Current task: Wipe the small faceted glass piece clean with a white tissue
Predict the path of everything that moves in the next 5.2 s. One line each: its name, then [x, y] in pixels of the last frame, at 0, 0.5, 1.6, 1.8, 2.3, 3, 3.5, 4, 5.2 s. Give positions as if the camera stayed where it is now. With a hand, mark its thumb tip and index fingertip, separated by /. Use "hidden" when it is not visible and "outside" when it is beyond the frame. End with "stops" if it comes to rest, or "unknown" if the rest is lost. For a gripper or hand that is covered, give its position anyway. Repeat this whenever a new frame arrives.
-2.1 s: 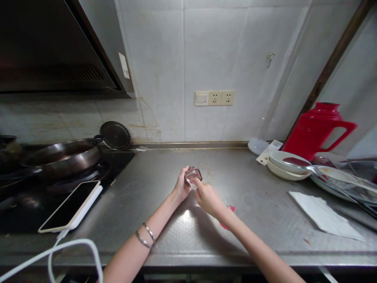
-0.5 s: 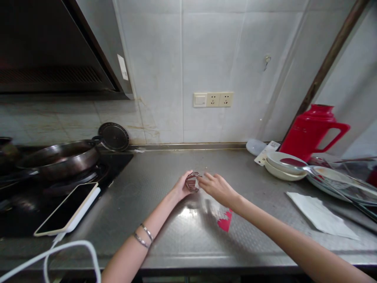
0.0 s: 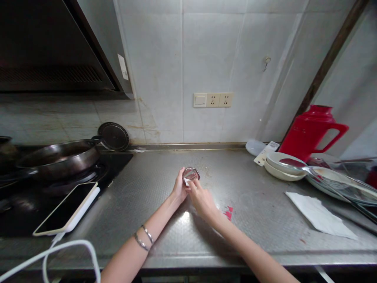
small faceted glass piece: [191, 176] [195, 182] [195, 181] [193, 186] [195, 179] [195, 183] [196, 179] [193, 178] [190, 176]
small white tissue: [187, 182] [198, 186] [196, 188] [196, 190] [192, 184] [195, 191] [196, 186] [191, 186] [187, 183]
left hand: [185, 168]/[193, 173] [189, 169]/[198, 178] [191, 169]/[199, 173] [195, 173]/[199, 180] [190, 170]/[195, 170] [190, 169]/[201, 173] [192, 171]/[197, 175] [187, 170]/[196, 173] [184, 167]/[192, 171]
right hand: [193, 191]/[188, 184] [205, 187]/[204, 190] [202, 192]/[203, 194] [203, 191]/[205, 193] [195, 192]/[190, 192] [204, 193]/[202, 194] [208, 193]/[199, 190] [195, 192]/[189, 185] [192, 190]/[186, 189]

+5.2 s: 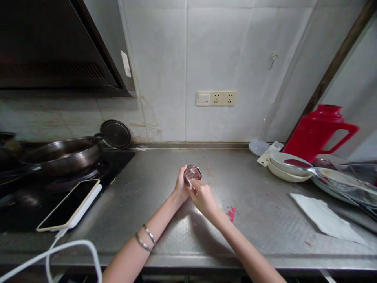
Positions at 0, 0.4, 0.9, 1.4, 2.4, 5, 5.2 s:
small faceted glass piece: [193, 175] [198, 176] [197, 178] [197, 176] [197, 184] [198, 175] [196, 176]
small white tissue: [190, 182] [196, 183] [200, 181] [193, 181] [192, 170] [185, 178] [193, 186]
left hand: [187, 166]/[195, 171] [192, 169]/[201, 170] [194, 170]/[199, 175] [192, 169]/[198, 175] [192, 171]/[202, 183] [190, 171]/[197, 178] [191, 171]/[196, 180]
right hand: [195, 189]/[188, 189] [205, 188]/[196, 186] [208, 185]/[203, 184] [194, 187]/[189, 190] [201, 175]/[192, 173] [194, 186]/[186, 181] [201, 194]/[190, 193]

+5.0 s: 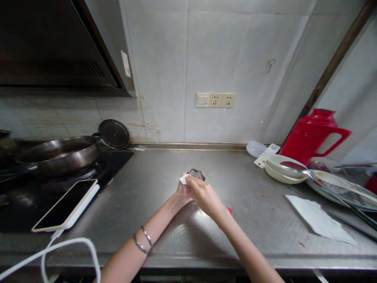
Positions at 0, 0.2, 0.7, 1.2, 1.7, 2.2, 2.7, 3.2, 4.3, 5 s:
small faceted glass piece: [196, 176] [194, 177] [200, 188] [197, 184] [195, 181] [194, 181] [197, 182] [200, 184] [197, 182] [190, 176]
small white tissue: [184, 179] [191, 187] [212, 172] [199, 177] [204, 184] [205, 172] [190, 176] [202, 189] [201, 183] [207, 167]
left hand: [188, 172]/[195, 179] [189, 172]/[194, 181] [199, 178]/[210, 195] [194, 173]/[204, 189] [189, 174]/[199, 180] [189, 174]/[199, 181] unknown
right hand: [192, 187]/[184, 182] [199, 195]/[188, 194] [219, 180]/[211, 175] [211, 184]/[198, 180] [204, 194]/[196, 193] [207, 177]/[201, 174] [192, 183]/[186, 182] [213, 196]/[200, 193] [208, 192]/[200, 190] [212, 164]/[208, 165]

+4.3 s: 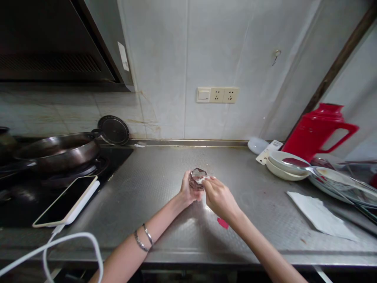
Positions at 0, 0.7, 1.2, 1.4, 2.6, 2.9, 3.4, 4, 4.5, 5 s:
small faceted glass piece: [198, 178] [191, 172] [191, 173] [192, 174] [199, 171] [200, 173] [191, 170] [188, 168] [190, 169] [193, 173]
small white tissue: [202, 180] [208, 163] [200, 186] [200, 184] [200, 184] [200, 184] [200, 184] [197, 184] [198, 183] [202, 159]
left hand: [191, 170]/[203, 178] [184, 165]/[198, 171] [184, 165]/[199, 171] [185, 165]/[201, 172] [191, 164]/[188, 160] [207, 187]/[194, 162] [200, 177]/[189, 165] [195, 177]/[187, 163] [197, 179]/[189, 163] [199, 185]/[193, 165]
right hand: [209, 188]/[201, 186] [213, 160]/[208, 161] [201, 176]/[198, 177] [205, 166]/[202, 165] [204, 167]/[206, 161] [203, 170]/[206, 161] [205, 171]/[199, 169] [199, 183]/[202, 183] [201, 182]/[202, 184] [203, 163]/[201, 168]

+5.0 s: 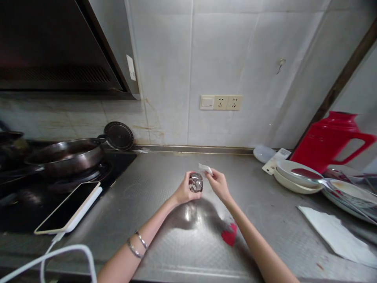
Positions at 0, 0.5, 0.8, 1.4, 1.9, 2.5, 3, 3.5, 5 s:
small white tissue: [205, 169] [205, 169] [202, 172] [206, 172] [197, 173] [202, 174] [203, 177] [199, 176] [203, 178]
left hand: [202, 196]/[196, 174] [202, 196]/[197, 174] [203, 198]/[197, 173] [201, 195]/[195, 171] [205, 202]/[196, 170] [206, 197]/[203, 179] [205, 191]/[200, 178] [207, 194]/[202, 181] [198, 177]/[196, 175]
right hand: [206, 172]/[205, 177] [208, 169]/[209, 181] [205, 174]/[200, 175] [209, 173]/[203, 172] [203, 181]/[196, 179] [205, 174]/[200, 173] [206, 177]/[200, 176] [204, 180]/[197, 177] [208, 181]/[200, 176]

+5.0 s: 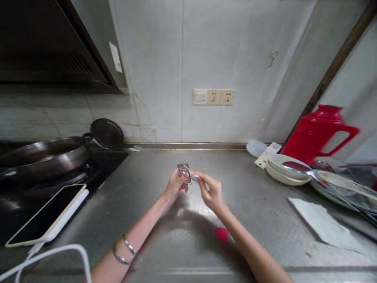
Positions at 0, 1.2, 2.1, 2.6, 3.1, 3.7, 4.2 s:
small faceted glass piece: [184, 174] [191, 180] [190, 180] [192, 183] [194, 184] stops
small white tissue: [194, 176] [195, 169] [196, 169] [191, 171] [201, 168] [189, 173] [189, 174]
left hand: [190, 175]/[188, 173] [197, 181]/[194, 176] [198, 193]/[189, 168] [198, 195]/[192, 173] [198, 197]/[192, 173] [199, 195]/[192, 172] [201, 195]/[195, 177]
right hand: [200, 178]/[192, 174] [198, 172]/[193, 169] [196, 172]/[192, 174] [197, 175]/[190, 173] [203, 170]/[198, 173] [199, 180]/[190, 175] [196, 182]/[187, 175]

